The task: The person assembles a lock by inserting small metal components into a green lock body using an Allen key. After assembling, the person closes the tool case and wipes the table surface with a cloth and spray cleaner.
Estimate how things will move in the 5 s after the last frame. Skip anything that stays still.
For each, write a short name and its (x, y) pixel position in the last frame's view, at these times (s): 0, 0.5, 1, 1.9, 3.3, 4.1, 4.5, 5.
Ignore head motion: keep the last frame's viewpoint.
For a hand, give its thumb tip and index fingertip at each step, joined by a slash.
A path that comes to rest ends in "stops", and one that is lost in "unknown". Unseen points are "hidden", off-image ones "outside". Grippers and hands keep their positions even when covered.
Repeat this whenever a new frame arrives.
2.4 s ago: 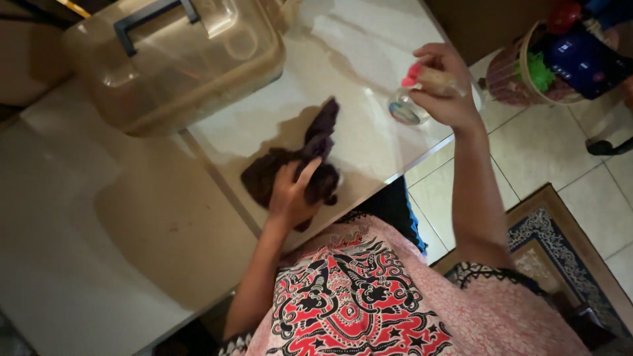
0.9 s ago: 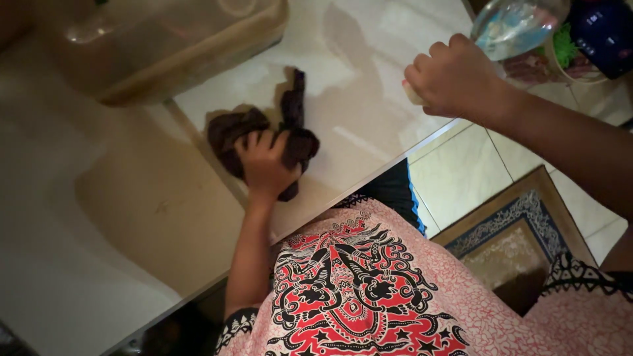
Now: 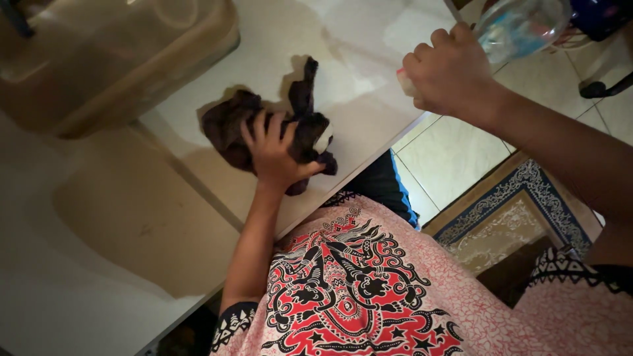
dark purple cloth: (272, 132) (272, 127) (272, 129) (293, 116) (273, 125) (272, 128) (330, 154) (426, 55)
clear spray bottle with red nozzle: (487, 47) (468, 61) (466, 52) (462, 59) (321, 5) (278, 2) stops
left hand: (323, 157)/(294, 126) (314, 153)/(278, 111) (285, 146)/(292, 130) (317, 139)/(324, 112) (302, 136)/(291, 120) (293, 136)/(284, 125) (328, 147)/(331, 126) (295, 133)/(287, 113)
right hand: (422, 85)/(421, 69) (416, 86)/(411, 76) (401, 90)/(408, 81) (412, 90)/(406, 76) (333, 23)/(301, 1) (308, 57)/outside (327, 186)/(316, 156) (404, 75)/(415, 43)

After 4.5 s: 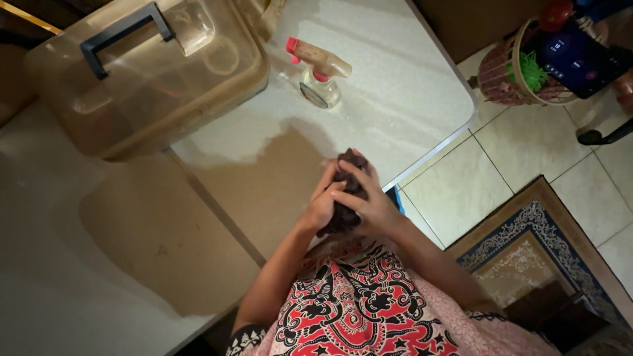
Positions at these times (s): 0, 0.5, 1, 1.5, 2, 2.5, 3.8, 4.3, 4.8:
dark purple cloth: (345, 191) (434, 106) (430, 93) (397, 157) (447, 113) (366, 157) (391, 128) (403, 92) (377, 136)
left hand: (343, 184)/(347, 165) (314, 171)/(308, 153) (298, 171)/(290, 154) (297, 169)/(288, 153) (308, 176)/(302, 160) (306, 174)/(300, 159) (303, 180)/(300, 161) stops
right hand: (341, 221)/(333, 193) (413, 121)/(423, 96) (407, 98)/(411, 90) (370, 166)/(376, 160) (423, 113)/(431, 111) (336, 169)/(341, 158) (364, 142)/(369, 130) (372, 100)/(381, 87) (348, 151)/(355, 136)

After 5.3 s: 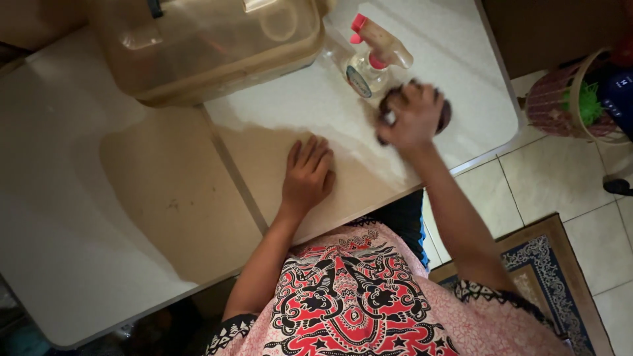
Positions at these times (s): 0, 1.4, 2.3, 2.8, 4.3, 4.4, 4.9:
dark purple cloth: (413, 111) (429, 116) (343, 75) (357, 139) (329, 146) (332, 145) (350, 123)
clear spray bottle with red nozzle: hidden (352, 93) (243, 113) (257, 100) stops
left hand: (327, 169)/(328, 152) (367, 108)/(350, 74) (275, 119)/(260, 98) (280, 149)/(254, 141) (338, 184)/(330, 155) (350, 184)/(334, 160) (359, 150)/(370, 119)
right hand: (380, 119)/(389, 108) (398, 134)/(414, 100) (311, 97)/(317, 68) (332, 159)/(336, 137) (408, 215)/(424, 212) (400, 208)/(413, 203) (391, 157)/(395, 139)

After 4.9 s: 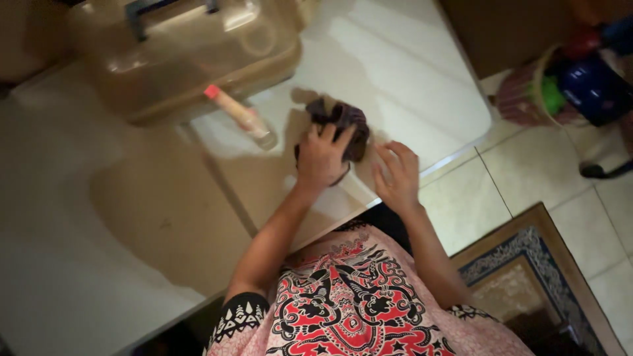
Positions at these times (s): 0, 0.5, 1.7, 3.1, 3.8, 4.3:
dark purple cloth: (334, 133) (330, 148) (332, 165) (346, 149) (343, 148) (364, 94)
left hand: (346, 158)/(353, 128) (349, 169)/(343, 150) (348, 189)/(339, 174) (360, 179)/(354, 153) (352, 174)/(345, 134) (382, 105)/(382, 86)
right hand: (377, 163)/(379, 145) (369, 158)/(377, 137) (355, 167)/(371, 144) (364, 172)/(370, 154) (363, 177)/(372, 154) (368, 171)/(372, 151)

